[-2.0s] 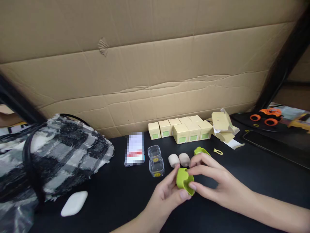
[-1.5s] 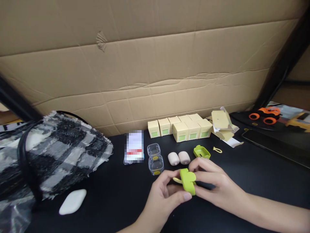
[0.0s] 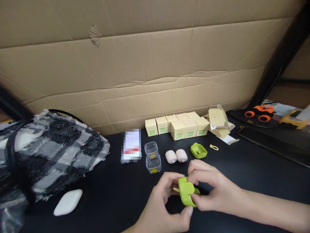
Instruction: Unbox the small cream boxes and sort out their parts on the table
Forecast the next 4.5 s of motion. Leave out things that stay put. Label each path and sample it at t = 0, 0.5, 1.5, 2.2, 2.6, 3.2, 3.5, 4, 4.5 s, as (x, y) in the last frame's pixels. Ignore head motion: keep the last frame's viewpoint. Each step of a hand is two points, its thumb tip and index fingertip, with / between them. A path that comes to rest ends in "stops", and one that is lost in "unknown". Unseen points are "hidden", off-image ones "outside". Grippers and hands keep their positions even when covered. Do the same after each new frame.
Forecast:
green plastic lid: (188, 192) (190, 199) (193, 192) (208, 146) (207, 150) stops
yellow loop handle: (176, 190) (192, 172) (216, 145) stops
small cream box: (178, 130) (178, 130) (178, 130) (178, 130) (178, 130) (178, 129) (179, 180) (168, 187) (171, 192)
left hand: (190, 213)/(187, 182) (200, 222)/(190, 189) (196, 211)/(191, 182) (187, 199)/(190, 186) (187, 204)/(193, 194) (182, 203)/(189, 189) (185, 202)/(181, 160) (164, 197)/(168, 169) (168, 205)/(173, 202)
right hand: (192, 191)/(192, 194) (197, 193)/(195, 198) (205, 213)/(189, 188) (215, 152)/(202, 142) (195, 132)/(189, 130) (184, 136)/(176, 122) (189, 191)/(182, 156) (191, 197)/(190, 176) (192, 205)/(184, 206)

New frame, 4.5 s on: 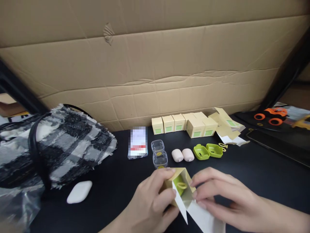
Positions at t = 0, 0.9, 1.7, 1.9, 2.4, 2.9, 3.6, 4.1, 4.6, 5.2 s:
small cream box: (180, 188) (166, 168) (186, 155) (186, 158) (223, 136) (245, 120) (253, 122) stops
green plastic lid: (179, 186) (202, 171) (201, 188) (201, 188) (201, 188) (199, 178) (186, 193) (177, 196) (220, 148) (203, 160)
clear plastic container: hidden (202, 183) (202, 193) (202, 193) (202, 193) (198, 188) (184, 204) (177, 209) (163, 178) (163, 176)
white egg-shaped item: hidden hidden hidden hidden hidden hidden hidden hidden (211, 155) (197, 169)
yellow loop handle: (182, 186) (208, 161) (205, 168) (204, 170) (202, 175) (199, 173) (186, 186) (180, 186) (235, 140) (213, 152)
left hand: (176, 201)/(182, 197) (166, 176)/(146, 150) (181, 149)/(173, 148) (182, 149)/(170, 146) (179, 148)/(169, 142) (193, 194)/(192, 175) (182, 210)/(184, 182) (171, 214)/(172, 182) (160, 189)/(167, 189) (159, 186)/(163, 185)
right hand: (202, 202)/(194, 202) (205, 162)/(207, 166) (212, 179)/(204, 178) (216, 182)/(211, 190) (234, 141)/(220, 137) (240, 120)/(240, 114) (192, 198)/(183, 188) (183, 184)/(180, 189) (231, 144)/(229, 143) (211, 154)/(207, 154)

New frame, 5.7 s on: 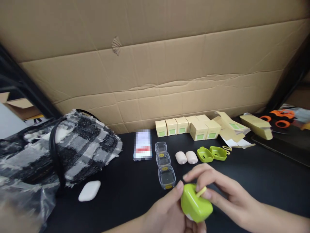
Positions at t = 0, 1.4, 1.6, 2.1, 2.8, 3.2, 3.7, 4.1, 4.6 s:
green plastic lid: (196, 203) (202, 203) (204, 202) (249, 142) (240, 155) (208, 167) (197, 178) (200, 182) (212, 196)
white egg-shaped item: (190, 216) (198, 209) (201, 211) (198, 180) (178, 147) stops
yellow loop handle: (201, 192) hidden hidden (247, 142) (245, 155) (225, 167) (208, 179) hidden hidden
left hand: (177, 176)/(202, 218) (221, 227)/(210, 189) (221, 232)/(213, 191) (213, 201)/(198, 172) (181, 147)/(180, 143) (202, 170)/(201, 172) (207, 185)/(200, 179) (202, 186)/(200, 180) (204, 199)/(205, 194)
right hand: (202, 191)/(200, 196) (206, 218)/(190, 205) (214, 217)/(190, 204) (262, 149)/(242, 127) (237, 164)/(230, 138) (206, 178)/(204, 159) (203, 176)/(208, 179) (205, 180)/(209, 186) (209, 203)/(203, 196)

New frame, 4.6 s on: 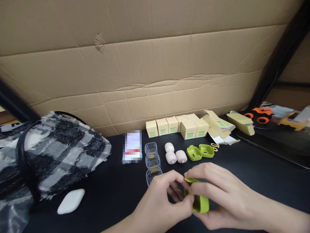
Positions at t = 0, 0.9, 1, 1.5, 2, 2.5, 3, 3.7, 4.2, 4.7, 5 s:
small cream box: (188, 129) (188, 129) (188, 129) (188, 129) (188, 129) (189, 130) (180, 167) (176, 178) (176, 175) (183, 177) (158, 156)
green plastic lid: (198, 196) (203, 166) (204, 166) (202, 168) stops
yellow loop handle: hidden (181, 173) (181, 174) (218, 152) (224, 154) stops
green plastic lid: hidden hidden hidden hidden hidden hidden hidden hidden (175, 170) (185, 176) (224, 148)
yellow loop handle: hidden hidden hidden hidden hidden hidden hidden hidden (177, 169) (190, 182) (237, 140)
left hand: (191, 200)/(192, 195) (175, 173)/(175, 176) (177, 176)/(177, 179) (194, 204)/(196, 185) (194, 215)/(200, 195) (182, 192)/(189, 171) (184, 186)/(176, 148) (180, 192)/(180, 159) (174, 185)/(177, 170) (183, 188)/(185, 182) (162, 162)/(156, 145)
right hand: (196, 204)/(189, 197) (210, 174)/(214, 178) (208, 179)/(205, 171) (220, 153)/(219, 155) (218, 136)/(217, 141) (190, 130)/(187, 124) (193, 163)/(182, 149) (192, 182)/(181, 160) (216, 190)/(202, 192) (195, 177)/(187, 179) (234, 142)/(231, 144)

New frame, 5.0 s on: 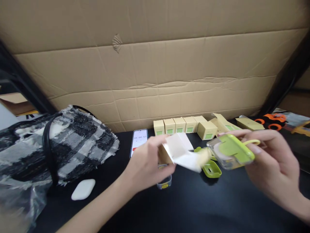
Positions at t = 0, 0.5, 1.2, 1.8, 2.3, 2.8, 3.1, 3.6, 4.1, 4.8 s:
small cream box: (173, 151) (175, 146) (187, 158) (185, 168) (230, 111) (242, 122) (241, 120) stops
green plastic lid: (238, 149) (194, 183) (197, 191) (197, 191) (197, 191) (198, 182) (201, 210) (191, 200) (209, 170) (204, 166)
clear plastic container: (222, 153) (191, 192) (196, 194) (196, 194) (196, 194) (195, 193) (191, 202) (185, 216) (167, 201) (164, 195)
pale pink egg-shaped item: (224, 151) hidden hidden hidden hidden hidden hidden hidden (204, 179) (192, 163)
yellow loop handle: (252, 142) (196, 177) hidden hidden (198, 178) (195, 178) (200, 206) (198, 192) (216, 158) (216, 158)
left hand: (173, 159)/(169, 142) (176, 146)/(167, 135) (187, 155)/(175, 148) (186, 158)/(168, 148) (184, 158)/(184, 146) (201, 198)/(198, 167) (201, 228)/(195, 192) outside/(176, 195) (162, 211)/(168, 205) (203, 166)/(204, 169)
right hand: (248, 144)/(245, 146) (201, 178)/(194, 175) (212, 183)/(201, 181) (200, 206)/(185, 199) (237, 121)/(227, 115) (237, 119)/(236, 114) (206, 212)/(199, 195) (198, 194)/(192, 194) (215, 159)/(212, 161) (216, 166)/(210, 159)

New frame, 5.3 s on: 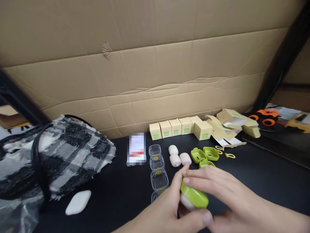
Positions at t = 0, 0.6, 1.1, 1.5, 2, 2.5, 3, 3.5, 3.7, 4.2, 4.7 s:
green plastic lid: (195, 194) (199, 198) (200, 197) (218, 170) (246, 139) (246, 144) (205, 160) (186, 171) (187, 173) (190, 179) (213, 179)
pale pink egg-shaped item: (188, 203) (192, 205) (195, 206) (187, 196) (182, 142) (182, 145) (181, 148) stops
yellow loop handle: hidden hidden hidden hidden (247, 138) (246, 142) (215, 156) (196, 168) (195, 172) (198, 178) (188, 174)
left hand: (209, 224)/(192, 165) (213, 226)/(187, 160) (217, 224)/(186, 163) (206, 218)/(187, 177) (191, 143)/(189, 139) unknown
right hand: (202, 208)/(184, 185) (203, 218)/(192, 189) (210, 215)/(193, 191) (216, 189)/(215, 153) (240, 147)/(238, 125) (242, 152)/(234, 127) (201, 174)/(206, 149) (195, 173)/(195, 171) (195, 176)/(200, 181) (199, 184)/(197, 180) (215, 192)/(221, 187)

